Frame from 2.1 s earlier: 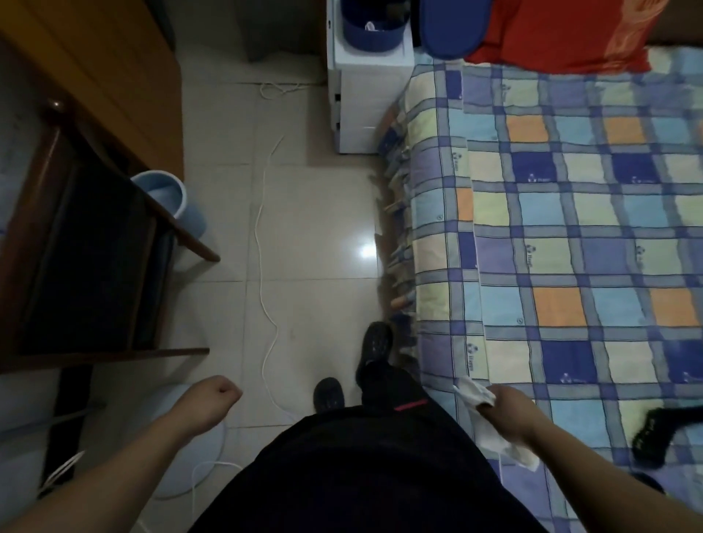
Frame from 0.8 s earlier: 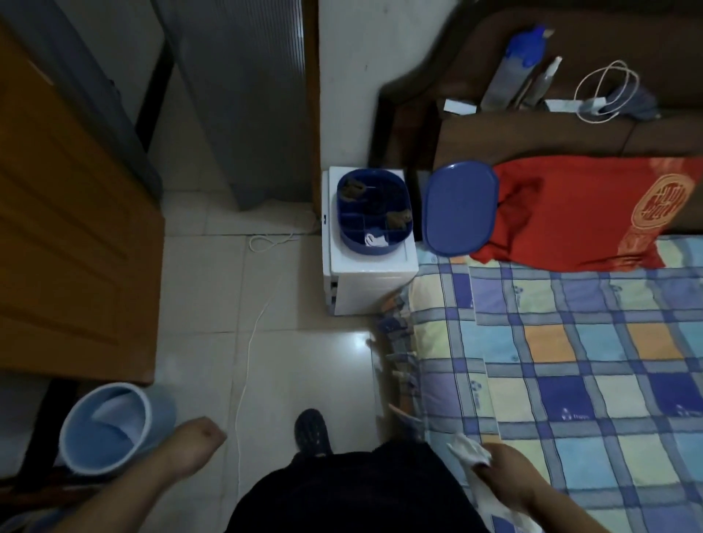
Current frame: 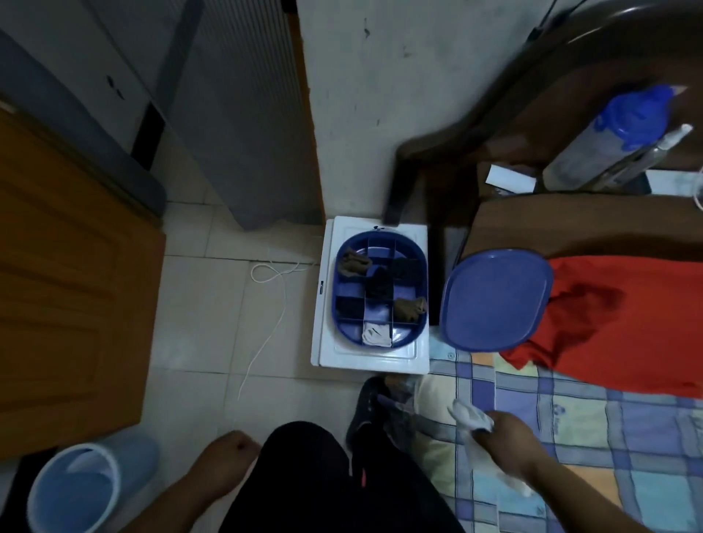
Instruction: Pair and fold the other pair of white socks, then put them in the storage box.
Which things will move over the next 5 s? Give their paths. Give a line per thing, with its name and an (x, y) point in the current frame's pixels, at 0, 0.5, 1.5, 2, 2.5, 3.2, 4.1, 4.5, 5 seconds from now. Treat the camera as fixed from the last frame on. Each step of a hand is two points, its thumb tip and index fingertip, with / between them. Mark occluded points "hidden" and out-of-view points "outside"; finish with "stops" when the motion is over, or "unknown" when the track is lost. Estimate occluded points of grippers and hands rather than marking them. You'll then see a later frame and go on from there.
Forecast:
folded pair of white socks: (478, 434) (387, 303) (375, 310) (368, 315) (368, 315) (368, 315) (368, 314) (370, 313) (373, 311)
left hand: (258, 448)/(256, 461) (328, 315)/(319, 317) (332, 303)/(336, 306) (332, 302)/(340, 304) (333, 302)/(341, 301) stops
right hand: (478, 437)/(483, 445) (381, 300)/(381, 295) (376, 305)/(382, 292) (370, 327)/(376, 305) (379, 309)/(373, 300) (366, 327)/(377, 306) (376, 318)/(381, 317) (380, 314)/(382, 312) (370, 328)/(376, 309)

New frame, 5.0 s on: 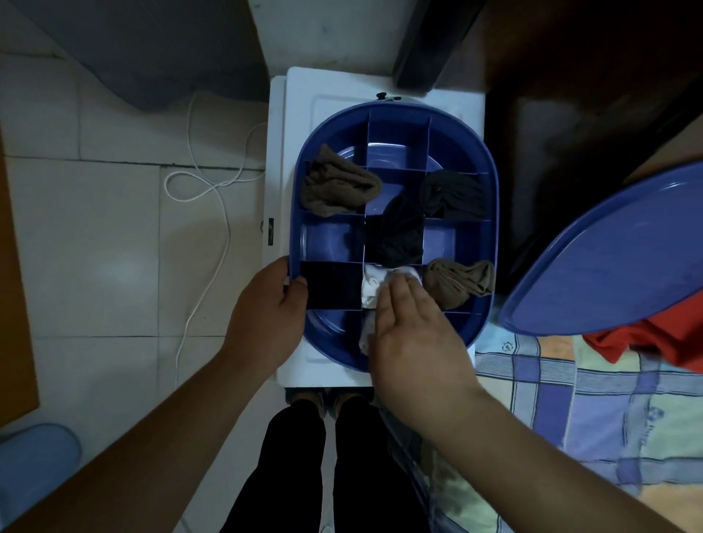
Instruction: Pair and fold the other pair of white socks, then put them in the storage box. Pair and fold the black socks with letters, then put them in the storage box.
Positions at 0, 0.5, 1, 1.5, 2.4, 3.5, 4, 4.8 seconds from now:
left hand: (298, 273)/(322, 272) (301, 272)/(323, 269) (300, 274)/(324, 269) (302, 281)/(323, 281) outside outside outside outside
right hand: (379, 331)/(387, 284) (340, 361)/(388, 293) (336, 337)/(372, 281) (345, 356)/(369, 290) outside outside outside outside

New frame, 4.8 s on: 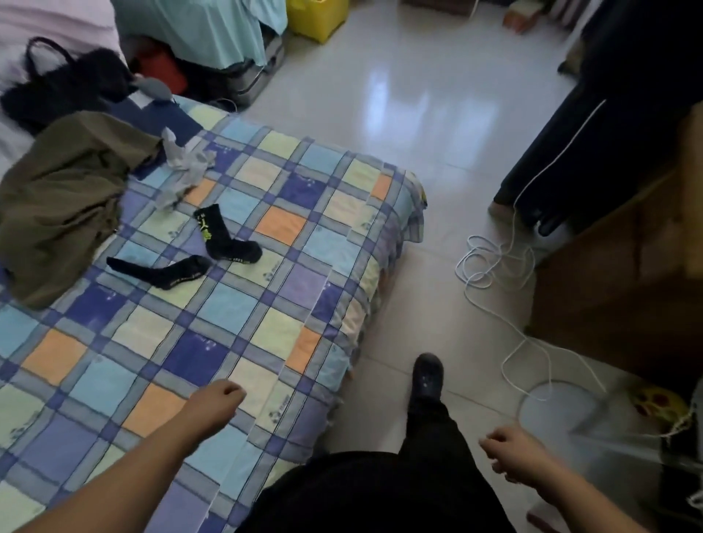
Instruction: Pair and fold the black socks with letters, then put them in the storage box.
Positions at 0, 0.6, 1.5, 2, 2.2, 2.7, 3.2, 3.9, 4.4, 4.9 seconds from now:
black sock with yellow letters: (221, 240) (221, 240) (221, 240) (216, 239) (217, 241) (248, 205) (286, 215) (287, 219) (294, 219) (294, 219)
left hand: (243, 391)/(245, 399) (385, 281)/(385, 288) (275, 255)/(278, 258) (246, 247)/(244, 253) (244, 254)/(242, 255) (232, 231)/(231, 232) (270, 245)/(264, 246) (288, 232)/(266, 236) (248, 251)/(250, 254) (173, 263)/(183, 269)
right hand: (485, 449)/(494, 463) (548, 270)/(559, 274) (289, 191)/(293, 194) (212, 209)/(214, 216) (202, 212)/(201, 217) (260, 173)/(255, 171) (304, 184)/(303, 180) (300, 212)/(289, 198) (278, 190)/(280, 188) (134, 251)/(145, 251)

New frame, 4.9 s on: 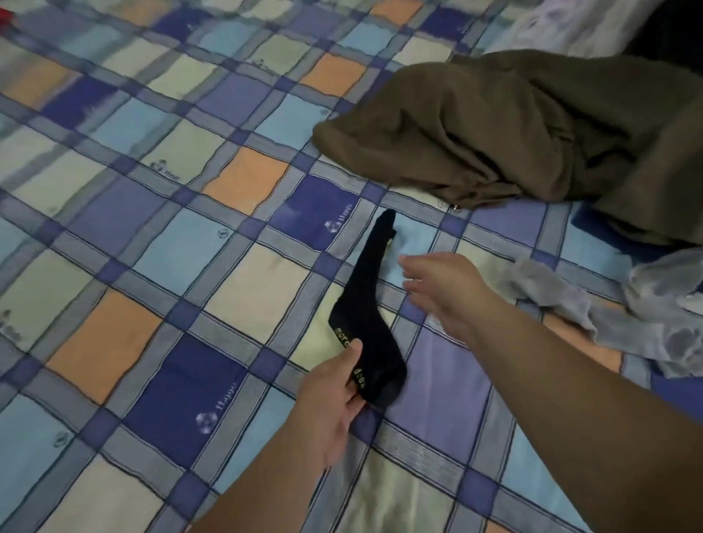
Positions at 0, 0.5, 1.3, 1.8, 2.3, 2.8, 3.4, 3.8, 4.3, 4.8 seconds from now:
black sock with yellow letters: (362, 316) (366, 310) outside outside outside outside outside outside outside outside
left hand: (366, 345)/(371, 350) (384, 363)/(379, 356) (454, 525)/(461, 520) outside outside outside outside outside outside outside
right hand: (395, 260)/(404, 273) (353, 244)/(375, 245) outside outside outside outside outside outside outside outside

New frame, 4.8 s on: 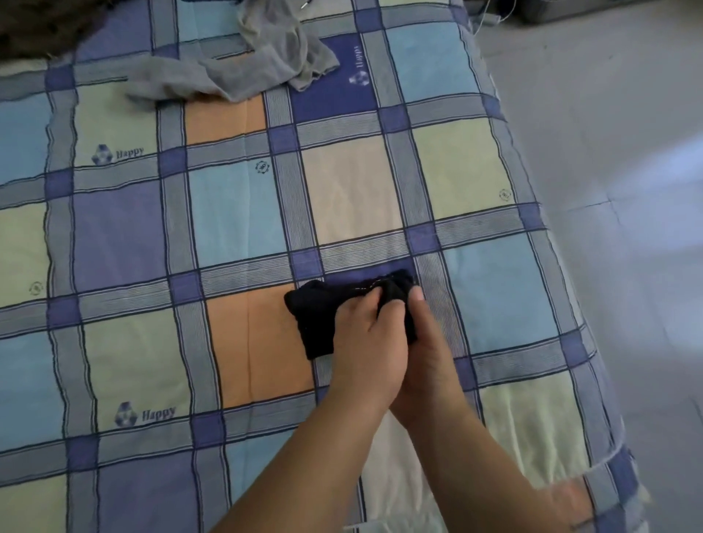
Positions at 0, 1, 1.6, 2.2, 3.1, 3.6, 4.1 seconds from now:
black sock with yellow letters: (327, 327) (347, 326) (346, 317) outside hidden hidden hidden
black sock with yellow letters: (327, 313) (342, 314) (340, 308) outside hidden hidden hidden
left hand: (396, 298)/(408, 290) (301, 312)/(283, 299) (305, 295)/(294, 310) outside unknown
right hand: (412, 292)/(370, 294) (380, 307)/(384, 301) (338, 305)/(345, 302) outside unknown

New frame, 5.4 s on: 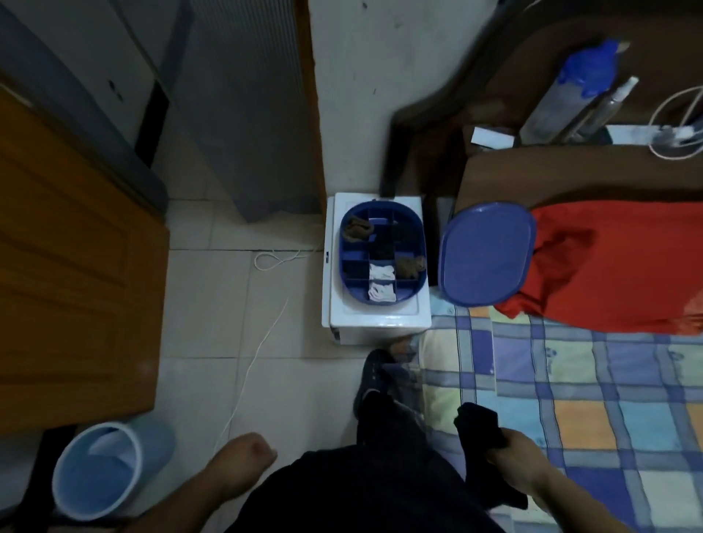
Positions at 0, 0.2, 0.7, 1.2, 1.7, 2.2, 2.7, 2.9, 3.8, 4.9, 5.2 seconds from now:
black sock with yellow letters: (481, 458) (484, 376) (422, 272) (403, 220) (385, 199) (379, 207) (378, 196) (379, 195) (374, 202) (372, 212) (372, 213)
black sock with yellow letters: (481, 453) (483, 372) (420, 269) (401, 220) (384, 200) (375, 211) (375, 200) (377, 201) (373, 206) (373, 215) (372, 216)
left hand: (275, 450)/(265, 464) (261, 422)/(264, 429) (335, 281)/(333, 291) (341, 250)/(344, 241) (340, 251)/(348, 238) (341, 250)/(348, 239) (342, 251)/(348, 239) (341, 250)/(348, 235) (342, 253)/(343, 239) stops
right hand: (486, 456)/(485, 462) (486, 369)/(488, 375) (425, 268)/(421, 265) (405, 224)/(400, 215) (382, 204)/(382, 194) (383, 216)/(388, 205) (381, 215)/(385, 216) (365, 220)/(373, 218) (372, 216)/(386, 186) (382, 222)/(382, 220) (382, 221)/(379, 220)

